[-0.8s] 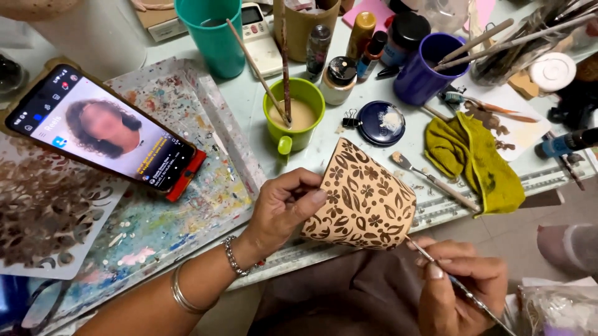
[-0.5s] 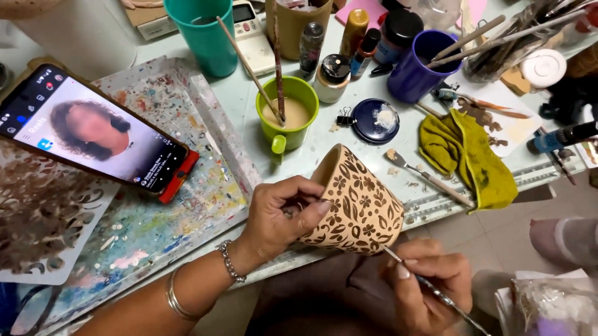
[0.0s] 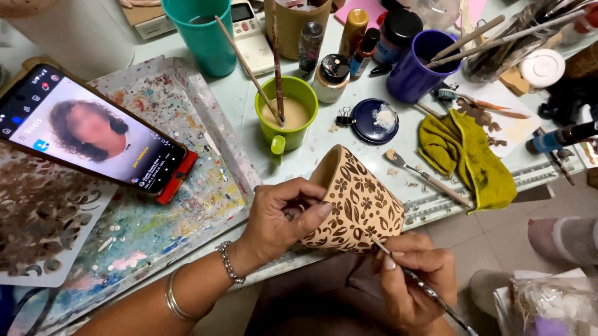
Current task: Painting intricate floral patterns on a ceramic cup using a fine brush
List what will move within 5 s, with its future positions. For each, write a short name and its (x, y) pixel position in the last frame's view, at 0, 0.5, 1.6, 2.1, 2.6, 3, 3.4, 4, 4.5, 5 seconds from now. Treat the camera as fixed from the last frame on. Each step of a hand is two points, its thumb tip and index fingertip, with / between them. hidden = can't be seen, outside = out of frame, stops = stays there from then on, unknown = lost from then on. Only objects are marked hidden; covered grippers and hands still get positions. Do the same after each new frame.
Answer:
beige ceramic cup with brown floral pattern: (355, 204) (355, 205) (356, 205) (356, 204) (356, 204) (355, 204) (356, 204) (354, 203) (358, 200) (370, 187)
fine paintbrush with dark handle: (424, 287) (423, 288) (424, 290) (424, 286) (425, 286) (425, 287) (427, 289) (435, 293) (445, 282) (460, 274)
left hand: (327, 209)/(325, 206) (328, 210)/(325, 204) (328, 210)/(326, 206) (328, 211)/(327, 206) (329, 210)/(327, 204) (328, 211)/(326, 205) (328, 211)/(326, 205) (326, 208)/(324, 202) (327, 205)/(327, 196) (332, 218)/(340, 183)
right hand: (389, 257)/(403, 267) (388, 262)/(404, 269) (387, 263)/(399, 265) (391, 259)/(402, 260) (390, 258)/(401, 260) (390, 262)/(402, 265) (389, 263)/(401, 266) (411, 277)/(421, 277) (433, 271)/(438, 264) (452, 260)/(459, 253)

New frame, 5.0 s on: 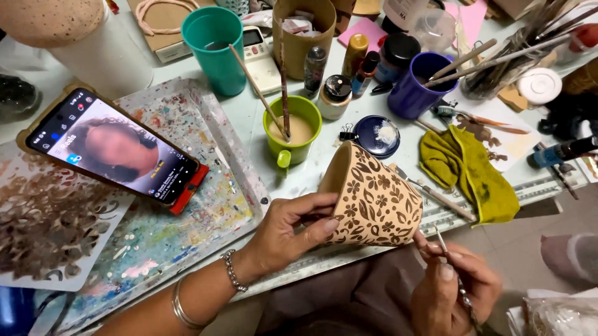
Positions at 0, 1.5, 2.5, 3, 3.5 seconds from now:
beige ceramic cup with brown floral pattern: (370, 199) (382, 204) stops
fine paintbrush with dark handle: (459, 284) (467, 297) (446, 288) (455, 291) (466, 287)
left hand: (334, 227)/(342, 195) (335, 229)/(353, 209) (337, 232)/(353, 211) stops
right hand: (450, 270)/(457, 263) (428, 269)/(448, 273) (403, 255)/(415, 258) (421, 262)/(434, 267) (423, 248)/(437, 254)

